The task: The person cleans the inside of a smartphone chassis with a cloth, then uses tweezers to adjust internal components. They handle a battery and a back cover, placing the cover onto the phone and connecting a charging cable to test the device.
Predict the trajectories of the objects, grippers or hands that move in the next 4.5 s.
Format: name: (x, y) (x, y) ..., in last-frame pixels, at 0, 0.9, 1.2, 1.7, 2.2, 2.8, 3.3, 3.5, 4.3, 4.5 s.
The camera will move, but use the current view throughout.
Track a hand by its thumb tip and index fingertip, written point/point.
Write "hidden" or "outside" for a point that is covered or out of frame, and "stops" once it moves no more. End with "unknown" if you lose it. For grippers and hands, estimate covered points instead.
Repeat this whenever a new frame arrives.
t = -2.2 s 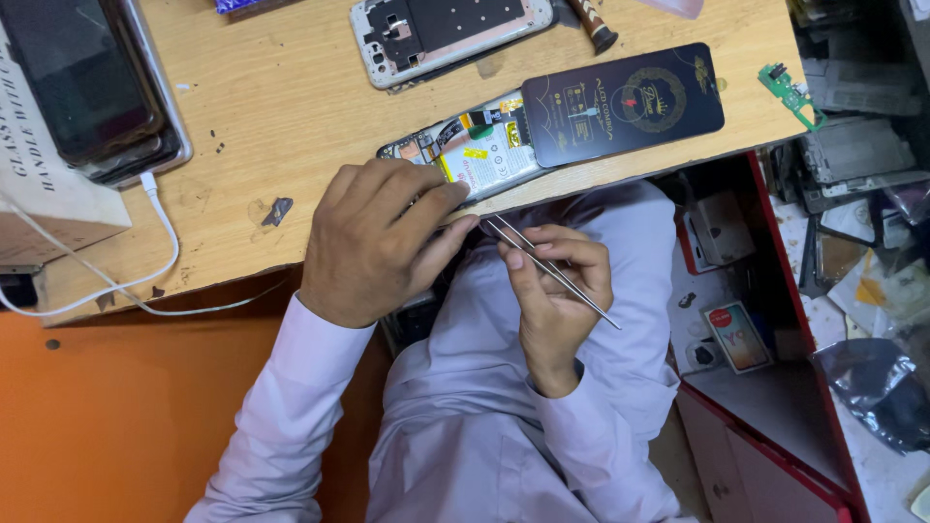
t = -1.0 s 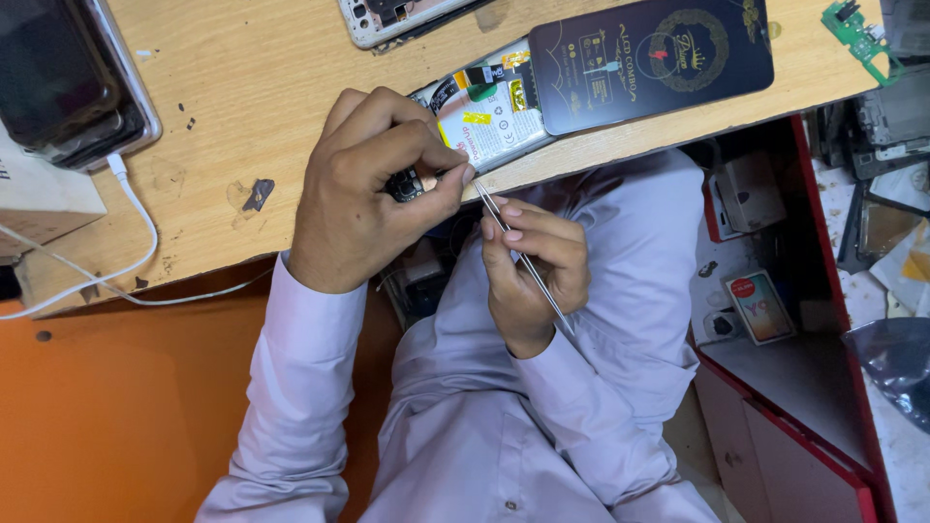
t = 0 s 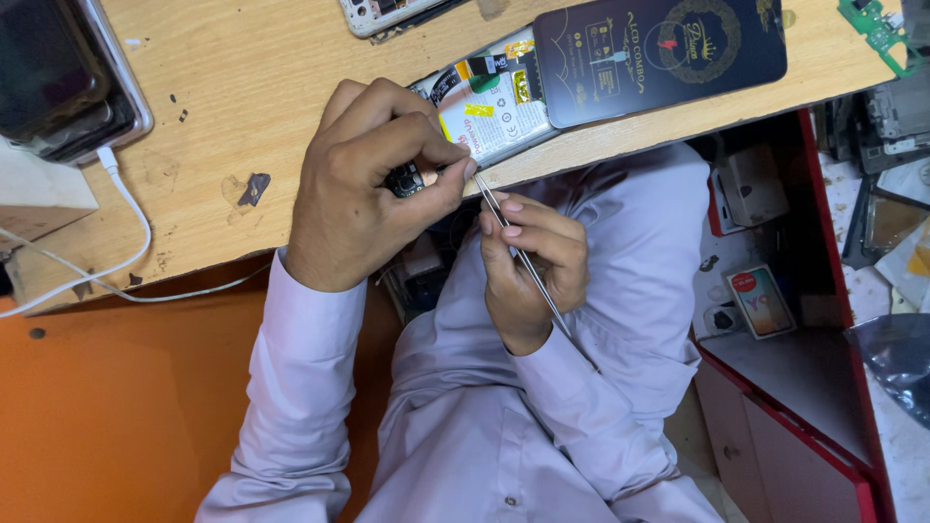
open phone chassis with battery: (480, 109) (473, 111) (470, 112) (468, 113) (458, 116) stops
left hand: (464, 173)/(445, 158) (462, 176)/(443, 161) (461, 177)/(438, 165) (463, 179)/(443, 163) (458, 218)/(451, 167) (460, 204)/(456, 163) stops

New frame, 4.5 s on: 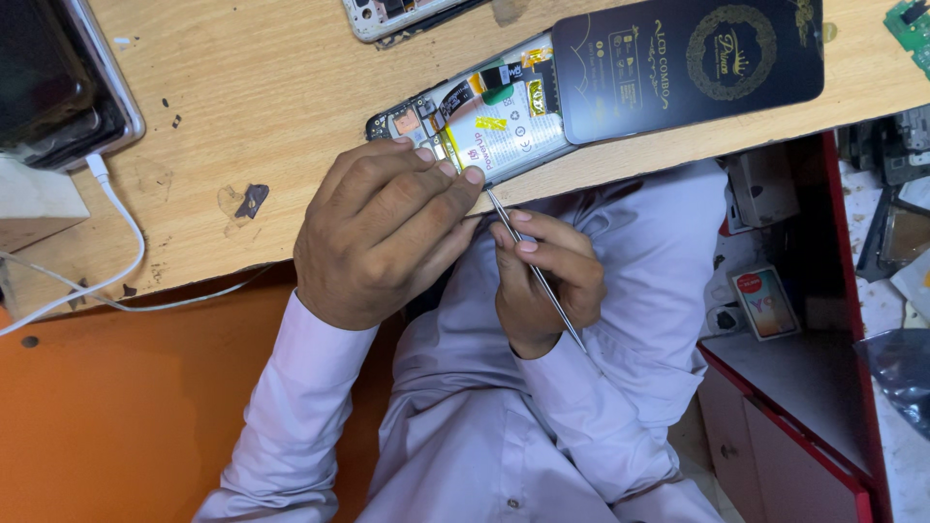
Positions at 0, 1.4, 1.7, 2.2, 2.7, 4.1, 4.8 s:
metal tweezers: (536, 270) (627, 311) (622, 293) (588, 264) (573, 290) outside outside
black replacement screen with gold print: (687, 67) (687, 67) (687, 67) (687, 67) (687, 67) (678, 42) (669, 50)
open phone chassis with battery: (477, 123) (499, 130) (492, 137) (499, 143) (515, 151) (474, 161) (437, 156)
flat white charging cable: (141, 253) (141, 253) (141, 253) (141, 253) (141, 253) (141, 253) outside
left hand: (477, 220)/(472, 180) (507, 234)/(491, 186) (485, 218)/(453, 182) (454, 189)/(449, 182) (482, 197)/(455, 151) (478, 227)/(377, 122) (96, 156)/(43, 181)
right hand: (493, 228)/(536, 245) (596, 262)/(634, 271) (609, 259)/(606, 243) (583, 221)/(582, 188) (585, 240)/(597, 202) (605, 153)/(630, 16) (553, 196)/(553, 54)

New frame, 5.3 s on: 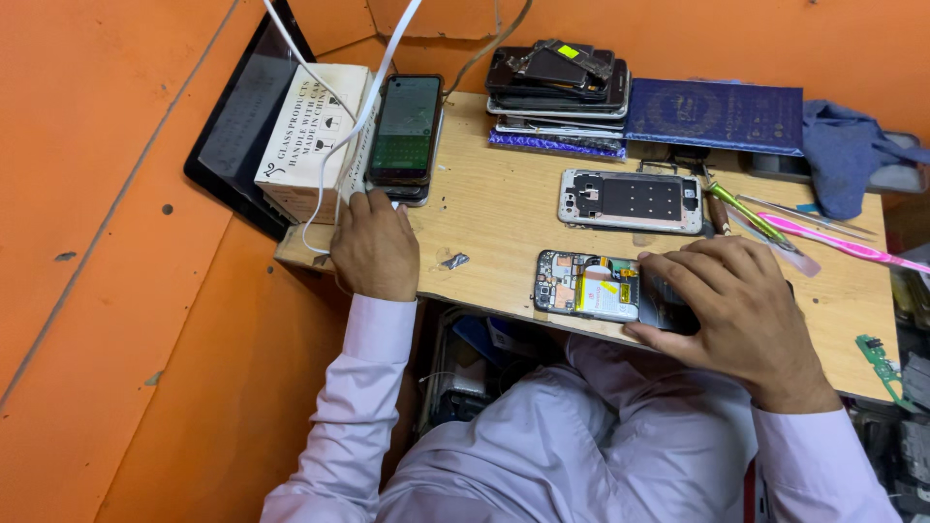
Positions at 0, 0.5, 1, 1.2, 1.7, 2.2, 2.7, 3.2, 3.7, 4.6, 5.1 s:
black replacement screen with gold print: (700, 298) (684, 290) (685, 291) (685, 291) (681, 290) (680, 285) (717, 303) stops
flat white charging cable: (308, 228) (298, 229) (298, 227) (297, 227) (297, 225) (293, 228) (321, 261) (330, 261) (315, 293) (297, 281) (344, 277)
smartphone with portrait wallpaper: hidden hidden hidden hidden hidden hidden hidden (402, 201) (398, 210) (522, 227) (572, 242)
left hand: (404, 209)/(384, 208) (395, 206)/(377, 210) (396, 202)/(381, 207) (396, 204)/(382, 207) (394, 206)/(381, 204) (394, 205)/(379, 204) (411, 244)/(379, 230) (405, 216)/(388, 222) (400, 252)/(381, 265) (448, 305)/(438, 292) (477, 304)/(473, 287)
right hand: (634, 326)/(650, 257) (628, 323)/(650, 251) (629, 323)/(650, 249) (629, 324)/(651, 249) (629, 319)/(647, 247) (627, 315)/(644, 243) (570, 281)/(573, 263) (426, 214)/(425, 188) (412, 207)/(442, 178) (483, 279)/(558, 228) (519, 289)/(606, 248)

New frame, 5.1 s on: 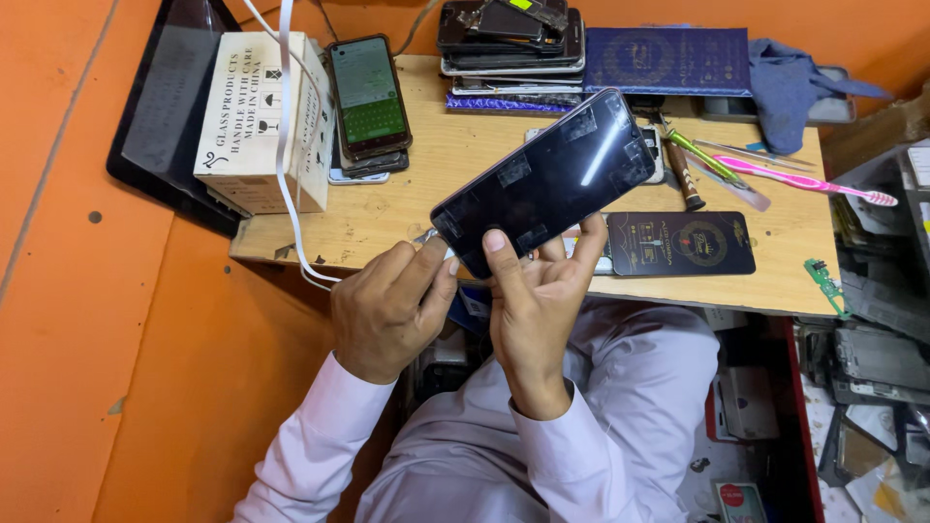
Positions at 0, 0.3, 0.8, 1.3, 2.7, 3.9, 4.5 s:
flat white charging cable: (299, 247) (289, 235) (282, 199) (282, 188) (288, 181) stops
smartphone with portrait wallpaper: (543, 183) (581, 179) (545, 172) (522, 170) (521, 189) (413, 103) (294, 67)
left hand: (451, 259)/(444, 241) (439, 249)/(429, 227) (430, 225)/(431, 201) (414, 223)/(430, 199) (422, 219)/(433, 202) (420, 219)/(419, 215) (426, 215)/(417, 226)
right hand: (494, 238)/(577, 188) (529, 228)/(606, 191) (501, 237)/(575, 171) (508, 235)/(551, 163) (459, 258)/(559, 166) (402, 68)/(434, 72) outside/(346, 52)

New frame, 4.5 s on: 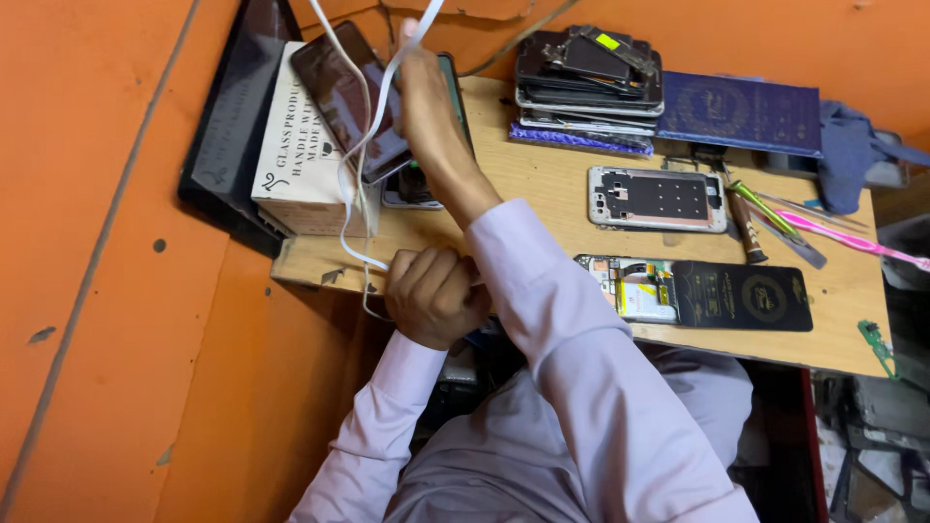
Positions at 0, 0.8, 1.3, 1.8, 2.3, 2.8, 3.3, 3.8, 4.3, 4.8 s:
black replacement screen with gold print: (743, 296) (743, 296) (743, 296) (743, 296) (743, 296) (743, 296) (712, 322) (638, 299) (639, 265) (665, 244)
open phone chassis with battery: (634, 288) (634, 288) (634, 288) (634, 288) (634, 288) (630, 306) (601, 297) (569, 287) stops
flat white charging cable: (346, 225) (357, 232) (358, 232) (360, 228) (478, 274) (754, 356) (908, 360) (785, 275) (683, 198) (687, 182)
smartphone with green keyboard screen: (448, 102) (427, 114) (429, 109) (428, 115) (493, 147) stops
left hand: (481, 269)/(471, 279) (482, 267)/(461, 287) (470, 273)/(466, 269) (463, 275)/(466, 269) (579, 317)/(559, 288) (704, 371)/(734, 328) (680, 357)/(716, 275) (606, 339)/(634, 248) (603, 324)/(618, 226) (639, 317)/(626, 218)
right hand: (414, 32)/(409, 91) (390, 157)/(468, 116) (394, 152)/(467, 108) (404, 123)/(464, 112) (569, 329)/(576, 296) outside outside (783, 401)/(795, 380) (684, 337)/(688, 319) (650, 312)/(648, 292)

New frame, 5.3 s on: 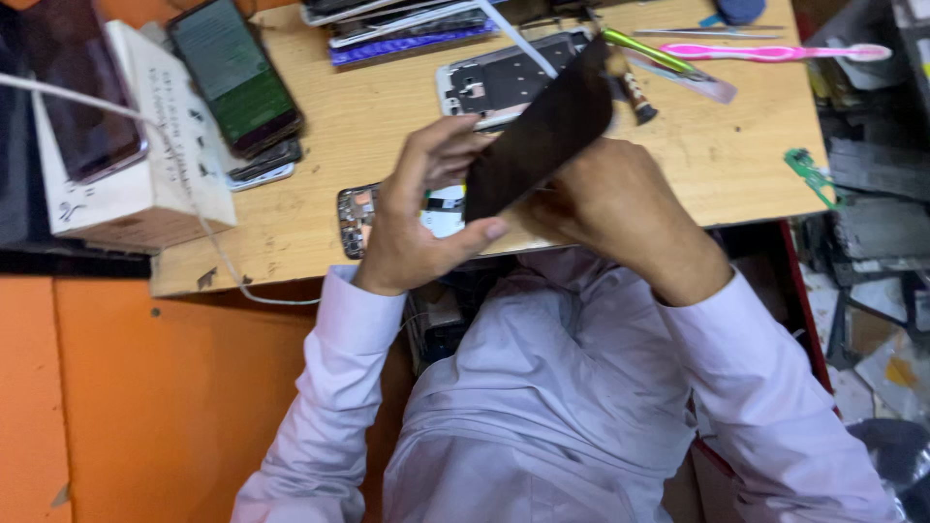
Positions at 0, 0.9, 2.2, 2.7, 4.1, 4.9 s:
black replacement screen with gold print: (538, 131) (484, 101) (479, 110) (470, 113) (472, 120) (569, 183)
flat white charging cable: (520, 41) (580, 94) (544, 108) (537, 113) (567, 121) (592, 100)
left hand: (504, 231)/(465, 118) (461, 208)/(424, 118) (456, 198)/(421, 113) (451, 192)/(420, 108) (463, 188)/(432, 105) (539, 257)/(500, 140)
right hand: (536, 209)/(539, 179) (514, 197)/(508, 190) (499, 199)/(504, 172) (496, 198)/(506, 175) (504, 201)/(511, 177) (605, 206)/(609, 157)

